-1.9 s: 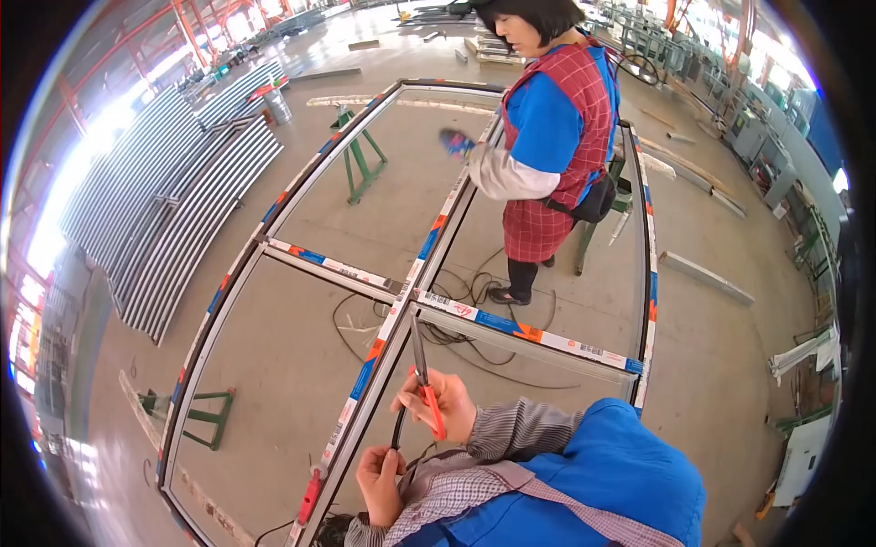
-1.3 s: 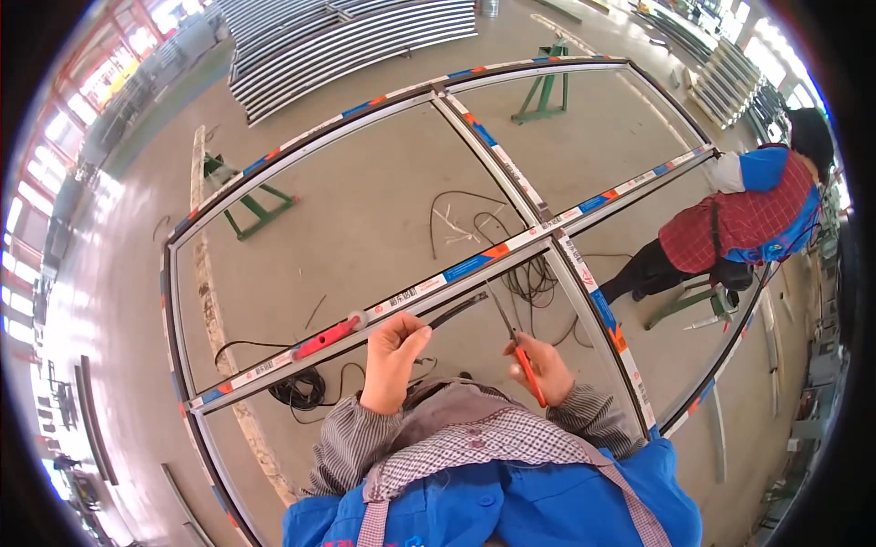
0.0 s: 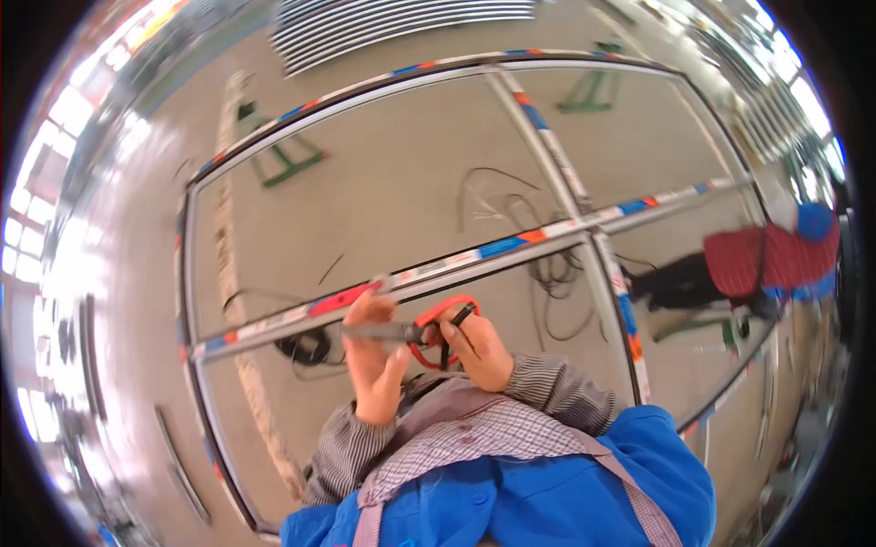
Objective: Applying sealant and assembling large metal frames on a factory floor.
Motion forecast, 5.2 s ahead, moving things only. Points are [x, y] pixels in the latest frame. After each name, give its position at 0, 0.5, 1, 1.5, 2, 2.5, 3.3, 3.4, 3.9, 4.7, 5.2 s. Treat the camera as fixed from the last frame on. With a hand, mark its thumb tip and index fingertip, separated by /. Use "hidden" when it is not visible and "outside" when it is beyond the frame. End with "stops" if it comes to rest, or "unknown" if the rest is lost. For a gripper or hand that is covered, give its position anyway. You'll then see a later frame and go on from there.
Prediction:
red-handled scissors: [415, 332] [302, 525] outside outside outside outside outside outside outside [233, 532] [246, 533]
red seal roller tool: [339, 299] [339, 299] [339, 299] [339, 299] [339, 299] [339, 299] [339, 299] [339, 299] [339, 299] [339, 299] [318, 309]
black rubber sealing strip: [456, 321] [289, 384] [178, 483] [201, 508] [201, 487] [198, 487] [197, 484] [193, 483] [201, 487] [227, 457] [208, 481]
left hand: [394, 337]/[375, 309] [305, 401]/[314, 389] outside outside outside outside outside outside outside [195, 524]/[201, 516] [214, 535]/[217, 529]
right hand: [452, 325]/[439, 321] [226, 306]/[222, 328] [169, 213]/[174, 223] [223, 366]/[227, 373] [234, 362]/[243, 365] [234, 363]/[238, 368] [224, 352]/[235, 364] [218, 350]/[229, 363] [219, 360]/[226, 370] [301, 354]/[285, 330] [332, 299]/[324, 292]

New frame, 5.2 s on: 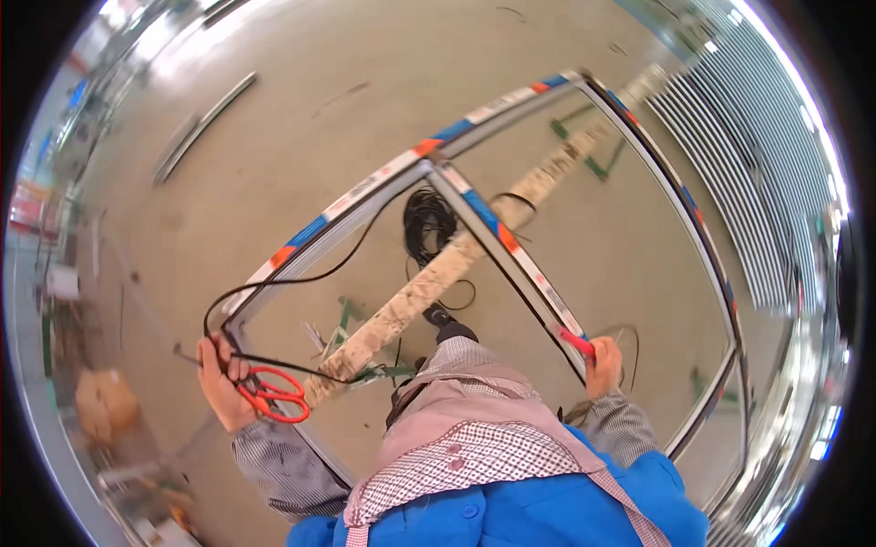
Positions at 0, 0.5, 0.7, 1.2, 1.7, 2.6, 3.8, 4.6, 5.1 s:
red-handled scissors: [252, 387] [239, 405] [232, 396] [229, 370] [255, 372] [275, 390] [270, 410] [337, 329] [344, 316]
red seal roller tool: [579, 343] [423, 168] [413, 172] [323, 240] [259, 297] [400, 182] [348, 201] stops
black rubber sealing strip: [274, 283] [229, 297] [219, 288] [202, 295] [224, 336] [221, 342] [214, 358] [249, 346] [248, 333]
left hand: [201, 342]/[212, 338] [187, 377]/[191, 370] [177, 369]/[182, 362] [181, 338]/[186, 334] [210, 345]/[215, 342] [239, 372]/[236, 366] [237, 388]/[238, 387] [261, 349]/[263, 351] [252, 335]/[248, 339]
right hand: [586, 348]/[591, 337] [438, 164]/[442, 152] [420, 169]/[425, 157] [340, 224]/[348, 215] [274, 286]/[279, 269] [413, 174]/[417, 158] [382, 215]/[380, 227] [334, 342]/[354, 337] [345, 325]/[361, 324]

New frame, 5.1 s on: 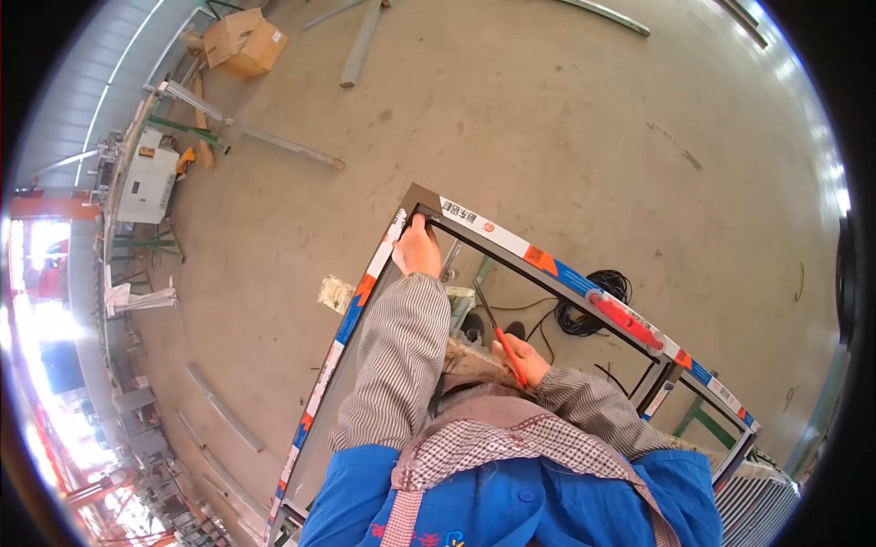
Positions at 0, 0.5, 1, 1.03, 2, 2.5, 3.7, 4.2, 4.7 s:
red-handled scissors: [501, 336] [507, 347] [500, 346] [500, 346] [520, 364] [523, 348] [518, 343] [421, 376] [261, 387]
red seal roller tool: [626, 319] [626, 319] [626, 319] [626, 319] [626, 319] [626, 319] [626, 319] [627, 313] [561, 289]
black rubber sealing strip: [427, 222] [474, 268] [469, 269] [470, 269] [480, 296] [480, 299] [470, 267] [472, 290] [320, 299]
left hand: [428, 228]/[421, 225] [460, 287]/[461, 284] [461, 291]/[456, 288] [461, 291]/[456, 288] [450, 317]/[459, 313] [455, 310]/[464, 308] [462, 302]/[451, 271] [438, 342]/[439, 341] [252, 354]/[258, 349]
right hand: [494, 346]/[499, 355] [498, 354]/[505, 356] [490, 355]/[499, 355] [490, 355]/[499, 355] [525, 377]/[527, 383] [525, 362]/[536, 370] [509, 366]/[523, 348] [642, 340]/[653, 309] [594, 308]/[575, 286]

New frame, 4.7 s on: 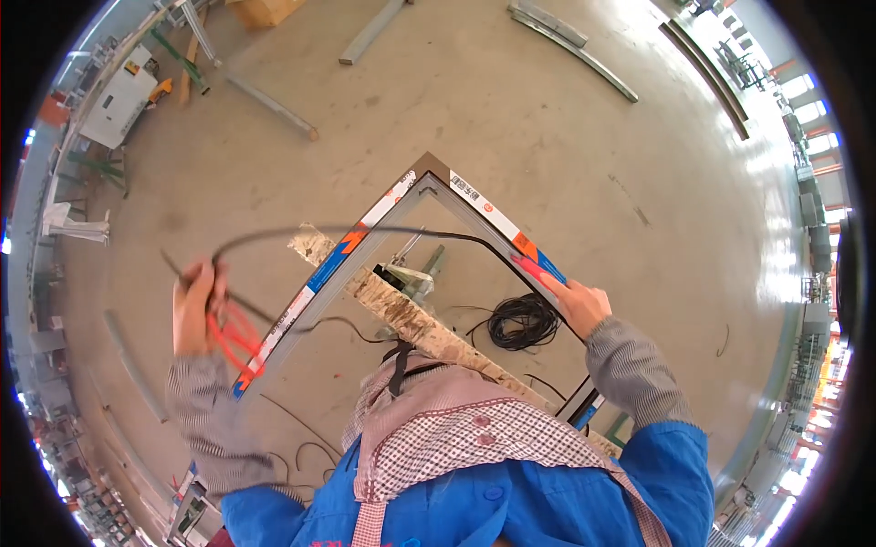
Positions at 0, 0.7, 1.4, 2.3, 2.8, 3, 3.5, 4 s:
red-handled scissors: [219, 317] [320, 214] [332, 304] [285, 324] [278, 344] [282, 345] [288, 341] [294, 337]
red seal roller tool: [541, 275] [469, 206] [355, 257] [319, 307] [316, 334] [319, 335] [324, 329] [328, 325]
black rubber sealing strip: [315, 230] [358, 123] [361, 164] [349, 216] [358, 249] stops
left hand: [219, 273]/[225, 271] [315, 161]/[322, 153] [331, 243]/[343, 242] [277, 271]/[293, 280] [282, 297]/[296, 305] [287, 296]/[300, 305] [291, 292]/[306, 300] [298, 284]/[313, 293]
right hand: [563, 299]/[551, 276] [493, 216]/[471, 204] [386, 275]/[383, 264] [431, 202]/[419, 209] [415, 200]/[406, 213] [419, 201]/[412, 213] [419, 199]/[415, 208] [428, 195]/[422, 204]

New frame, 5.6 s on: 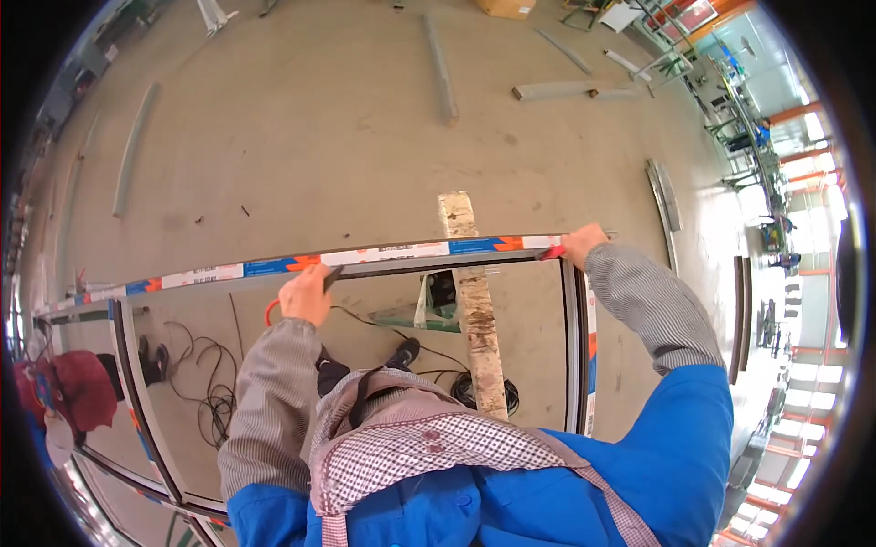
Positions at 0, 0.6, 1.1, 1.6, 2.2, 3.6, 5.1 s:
red-handled scissors: [304, 293] [223, 302] [147, 307] [152, 317] [161, 298] [119, 347] [133, 349]
red seal roller tool: [556, 252] [370, 262] [357, 261] [449, 253] [335, 259] [171, 284] [197, 276]
black rubber sealing strip: [411, 269] [280, 278] [206, 278] [212, 286] [204, 281] [105, 295] [82, 306]
left hand: [327, 289]/[325, 274] [225, 292]/[217, 281] [142, 292]/[136, 286] [144, 300]/[138, 297] [153, 283]/[147, 276] [105, 318]/[106, 319] [67, 325]/[77, 323]
right hand: [552, 246]/[553, 241] [379, 267]/[388, 257] [362, 266]/[375, 259] [447, 254]/[454, 248] [329, 265]/[340, 260] [161, 291]/[167, 280] [126, 343]/[134, 369]

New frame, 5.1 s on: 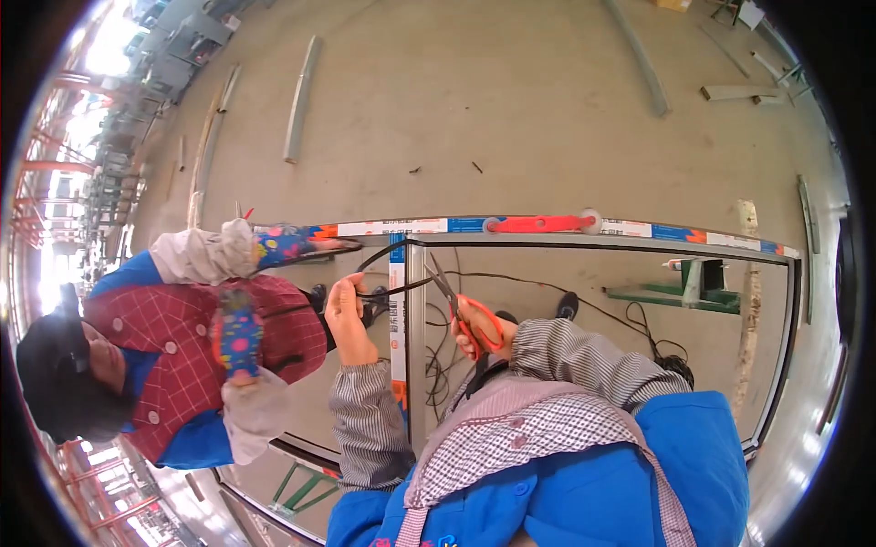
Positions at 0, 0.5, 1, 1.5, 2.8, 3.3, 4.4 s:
red-handled scissors: [464, 309] [437, 289] [542, 297] [559, 287] [566, 281] [558, 266] [699, 227]
black rubber sealing strip: [381, 253] [377, 262] [467, 279] [468, 254] [447, 259] [539, 286] [678, 187]
left hand: [344, 281]/[361, 277] [349, 278]/[360, 275] [470, 276]/[474, 278] [463, 248]/[472, 251] [441, 261]/[456, 255] [558, 338]/[561, 342] [651, 203]/[646, 208]
right hand: [458, 302]/[455, 333] [435, 279]/[436, 312] [533, 315]/[544, 304] [560, 306]/[569, 291] [574, 300]/[578, 286] [552, 297]/[551, 295] [697, 245]/[688, 246]

